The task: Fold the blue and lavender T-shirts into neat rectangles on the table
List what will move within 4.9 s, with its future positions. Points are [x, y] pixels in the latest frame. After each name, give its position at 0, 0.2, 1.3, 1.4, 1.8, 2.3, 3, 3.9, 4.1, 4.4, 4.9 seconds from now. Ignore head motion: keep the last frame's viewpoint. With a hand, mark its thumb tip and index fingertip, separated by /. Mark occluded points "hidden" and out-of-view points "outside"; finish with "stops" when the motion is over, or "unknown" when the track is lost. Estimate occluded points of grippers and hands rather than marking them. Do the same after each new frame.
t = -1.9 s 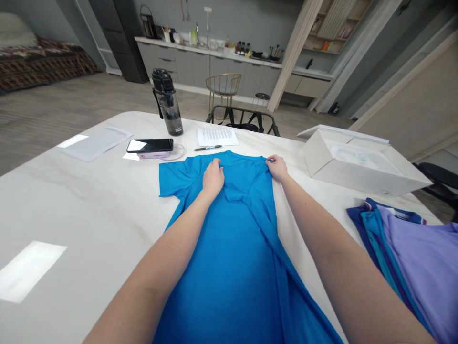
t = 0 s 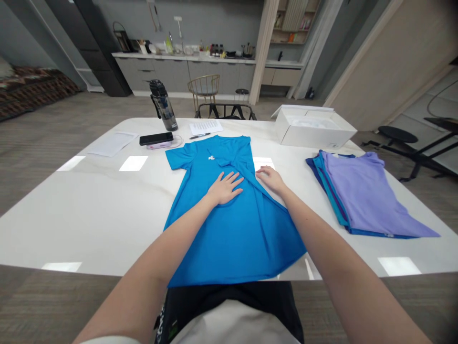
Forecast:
bright blue T-shirt: [225, 191] [226, 193] [219, 204] [219, 204] [219, 203] [218, 197] [219, 197] [219, 197] [219, 197] [222, 195] [222, 192]
left hand: [243, 190]/[244, 179] [242, 190]/[244, 179] [258, 222]/[265, 210] [253, 213]/[260, 204] [237, 187]/[243, 187] [224, 200]/[232, 196] [244, 216]/[243, 198] [250, 219]/[252, 201] [244, 200]/[246, 186] [218, 149]/[215, 146] [213, 142]/[212, 144]
right hand: [256, 174]/[256, 173] [260, 191]/[260, 189] [278, 247]/[272, 243] [275, 250]/[268, 245] [261, 257]/[254, 246] [229, 274]/[225, 264] [250, 260]/[257, 262] [246, 167]/[247, 163] [249, 157]/[250, 155] [249, 151]/[251, 155] [249, 151]/[251, 156]

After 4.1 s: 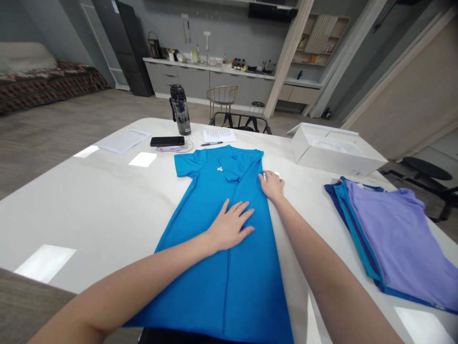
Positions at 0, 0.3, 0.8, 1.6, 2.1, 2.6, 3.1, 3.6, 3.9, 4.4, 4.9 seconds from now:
bright blue T-shirt: [223, 215] [226, 211] [226, 206] [222, 212] [223, 216] [220, 208] [218, 199] [230, 194] [233, 201] [234, 203] [240, 200]
left hand: [252, 225]/[255, 208] [228, 161]/[226, 157] [224, 152]/[223, 154] [186, 157]/[182, 156] [180, 159]/[173, 160] [178, 155]/[176, 157] [188, 143]/[187, 145] [242, 158]/[241, 157] [233, 166]/[234, 164] [224, 151]/[225, 150] [227, 144]/[227, 144]
right hand: [261, 175]/[262, 171] [261, 168]/[263, 171] [261, 168]/[263, 173] [262, 167]/[264, 172] [260, 163]/[262, 167] [218, 154]/[216, 150] [212, 147]/[211, 148] [229, 145]/[229, 145] [240, 155]/[245, 163] [243, 167]/[251, 171] [258, 152]/[264, 154]

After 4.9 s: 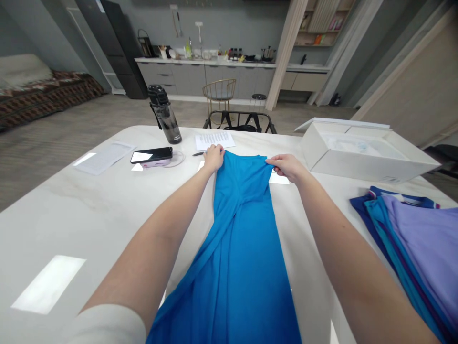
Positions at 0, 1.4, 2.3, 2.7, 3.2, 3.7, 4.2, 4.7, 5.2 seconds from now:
bright blue T-shirt: [242, 227] [238, 245] [238, 245] [236, 261] [236, 279] [239, 315] [246, 289] stops
left hand: [223, 152]/[223, 152] [238, 198]/[238, 185] [217, 222]/[222, 209] [196, 264]/[204, 251] [163, 325]/[157, 312] outside outside outside/[199, 341] outside/[198, 343]
right hand: [261, 162]/[269, 164] [257, 201]/[263, 190] [252, 254]/[256, 229] [254, 266]/[256, 255] [215, 285]/[210, 266] [216, 275]/[209, 263] [257, 303]/[246, 285] [255, 322]/[246, 300] [254, 325]/[249, 302]

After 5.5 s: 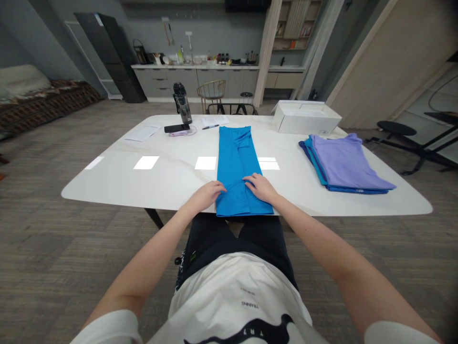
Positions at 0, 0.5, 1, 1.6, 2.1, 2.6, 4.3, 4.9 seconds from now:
bright blue T-shirt: [240, 167] [240, 167] [240, 167] [240, 167] [240, 159] [238, 150] [237, 143] [237, 143]
left hand: [221, 191]/[227, 192] [231, 196]/[236, 188] [234, 200]/[239, 194] [220, 197]/[223, 203] [226, 186]/[227, 189] [230, 152]/[227, 154] [227, 131]/[224, 126] [228, 132]/[227, 135]
right hand: [246, 183]/[243, 180] [246, 193]/[240, 187] [253, 198]/[247, 195] [268, 194]/[263, 196] [262, 184]/[260, 188] [250, 153]/[254, 157] [249, 133]/[251, 131] [249, 131]/[249, 137]

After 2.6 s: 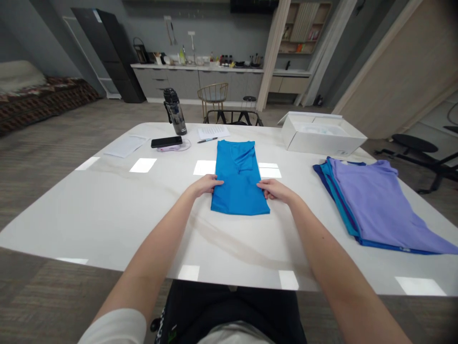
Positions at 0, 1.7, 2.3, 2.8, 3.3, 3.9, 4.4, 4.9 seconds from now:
bright blue T-shirt: [238, 179] [237, 166] [238, 166] [237, 163] stops
left hand: [228, 182]/[225, 181] [226, 150]/[223, 143] [227, 150]/[226, 153] [228, 135]/[227, 143] [227, 148]/[224, 139] [238, 150]/[235, 146] [237, 150]/[236, 153] [238, 165]/[234, 159]
right hand: [253, 184]/[258, 188] [253, 153]/[254, 149] [252, 150]/[252, 155] [253, 139]/[254, 149] [247, 145]/[250, 141] [241, 148]/[245, 145] [241, 150]/[241, 150] [239, 165]/[241, 159]

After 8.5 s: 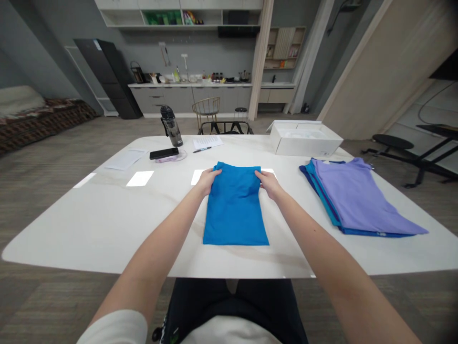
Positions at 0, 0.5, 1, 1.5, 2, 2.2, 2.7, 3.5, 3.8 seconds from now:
bright blue T-shirt: [235, 203] [295, 205] [432, 214] [389, 194] [364, 196] [360, 199] [347, 196] stops
left hand: [224, 171]/[222, 170] [287, 167]/[288, 166] [395, 162]/[389, 161] [346, 162]/[344, 159] [341, 165]/[346, 154] [355, 168]/[358, 163] [358, 187]/[351, 176] [343, 209]/[348, 205] [308, 192]/[312, 187]
right hand: [253, 170]/[254, 176] [342, 189]/[334, 194] outside [445, 154]/[427, 157] [362, 166]/[368, 157] [352, 167]/[346, 163] [364, 185]/[360, 179] [372, 194]/[374, 187] [349, 196]/[351, 185]

